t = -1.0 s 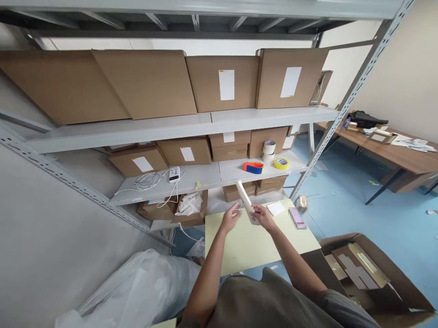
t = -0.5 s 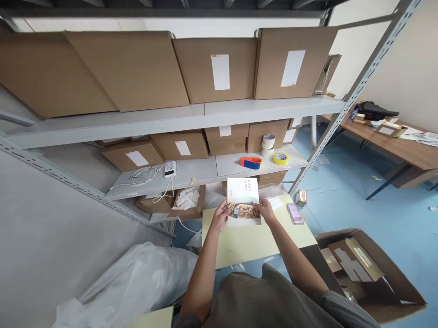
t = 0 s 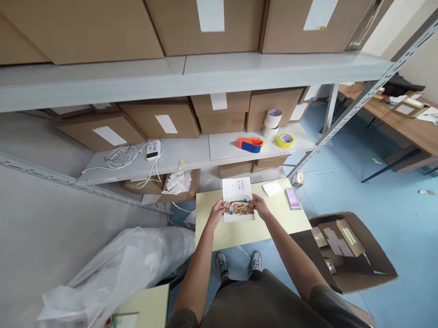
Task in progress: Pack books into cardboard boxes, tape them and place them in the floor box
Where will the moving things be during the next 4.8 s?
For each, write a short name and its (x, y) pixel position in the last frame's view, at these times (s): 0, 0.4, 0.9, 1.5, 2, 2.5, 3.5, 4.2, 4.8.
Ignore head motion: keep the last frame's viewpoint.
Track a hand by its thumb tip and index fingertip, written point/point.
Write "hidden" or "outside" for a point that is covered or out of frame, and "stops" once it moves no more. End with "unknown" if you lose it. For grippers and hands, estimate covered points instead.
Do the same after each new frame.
white book with picture cover: (237, 200) (240, 211) (226, 211) (206, 210) stops
orange and blue tape dispenser: (250, 144) (250, 144) (250, 144) (250, 144) (250, 144) (247, 144) (252, 202) (272, 210) (288, 216)
left hand: (227, 210)/(225, 198) (234, 220)/(227, 213) (223, 225)/(220, 216) (203, 219)/(201, 210) (231, 192)/(229, 182) (247, 166)/(242, 156) (216, 207)/(217, 198) (242, 218)/(241, 210) (192, 257)/(187, 246)
right hand: (249, 201)/(248, 196) (250, 209)/(252, 205) (232, 214)/(231, 213) (218, 212)/(220, 205) (254, 193)/(253, 184) (253, 153)/(251, 142) (258, 209)/(254, 208) unknown

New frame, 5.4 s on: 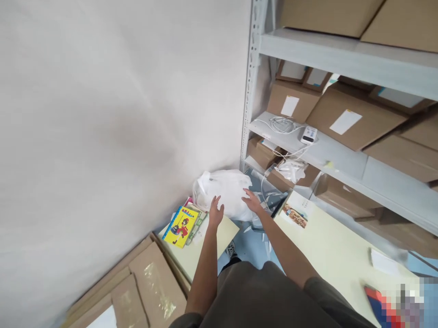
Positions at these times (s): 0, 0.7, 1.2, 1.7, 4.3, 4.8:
large translucent plastic bag: (224, 192) (224, 191) (223, 191) (221, 191) (234, 193) (229, 190)
left hand: (224, 204)/(221, 196) (213, 209)/(215, 203) (210, 198)/(202, 192) (229, 199)/(232, 194) (214, 168)/(214, 169) (211, 167)/(211, 168)
right hand: (242, 198)/(241, 189) (231, 192)/(231, 193) (241, 191)/(240, 191) (230, 190)/(233, 183) unknown

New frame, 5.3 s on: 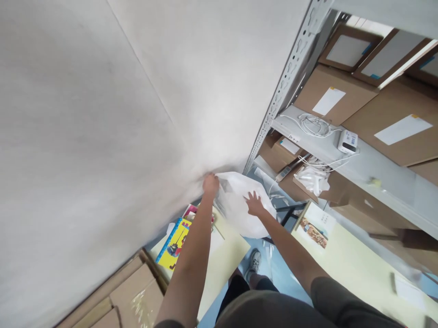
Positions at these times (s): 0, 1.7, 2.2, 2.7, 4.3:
large translucent plastic bag: (243, 202) (247, 202) (244, 209) hidden (262, 231)
bundle of white foam sheets: hidden hidden (231, 188) (226, 193) (223, 204)

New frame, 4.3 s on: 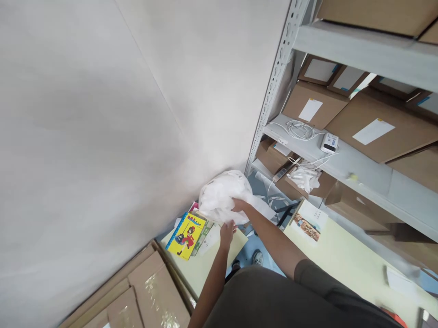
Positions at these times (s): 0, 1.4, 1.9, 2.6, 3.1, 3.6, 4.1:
bundle of white foam sheets: (222, 199) (228, 196) (229, 199) (233, 197) stops
single white foam sheet: hidden (227, 183) (230, 186) (217, 168) (231, 185) (319, 209) (366, 268)
left hand: (234, 218)/(234, 222) (208, 193)/(208, 191) (219, 179)/(220, 172) (203, 145)/(203, 144) (227, 182)/(231, 178) (325, 199)/(319, 197) (374, 250)/(365, 246)

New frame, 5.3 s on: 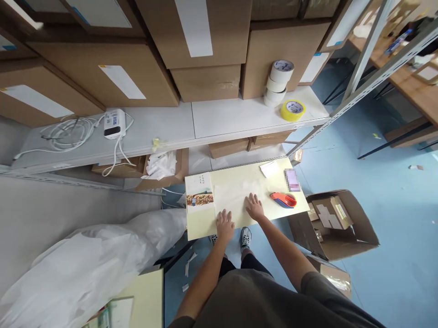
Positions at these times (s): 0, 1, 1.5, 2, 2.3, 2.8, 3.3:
white book with picture cover: (199, 192) (191, 198) (212, 201) (224, 198) (223, 199) (223, 198) (236, 198)
single white foam sheet: (237, 197) (249, 195) (249, 195) (249, 195) (247, 194) (241, 195) (240, 195)
left hand: (233, 223)/(232, 211) (183, 209)/(184, 208) (201, 213)/(202, 209) (218, 209)/(215, 206) (222, 208)/(219, 205) (221, 208)/(219, 203) (233, 209)/(231, 200)
right hand: (247, 208)/(246, 197) (203, 206)/(203, 197) (218, 203)/(221, 202) unknown

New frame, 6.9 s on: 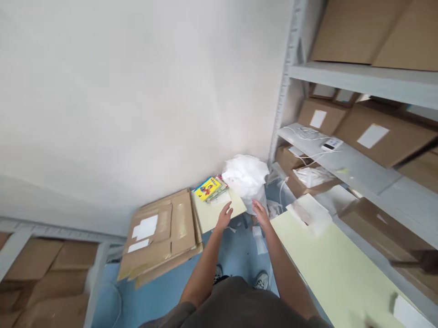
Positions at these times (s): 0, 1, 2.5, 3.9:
flattened cardboard box with white labels: (161, 230) (144, 234) (238, 228) (317, 225)
left hand: (233, 208)/(232, 203) (172, 237)/(171, 228) (217, 213)/(219, 208) (290, 199)/(291, 193)
right hand: (252, 205)/(250, 200) (186, 228)/(187, 224) (284, 241)/(293, 240) (347, 281)/(353, 281)

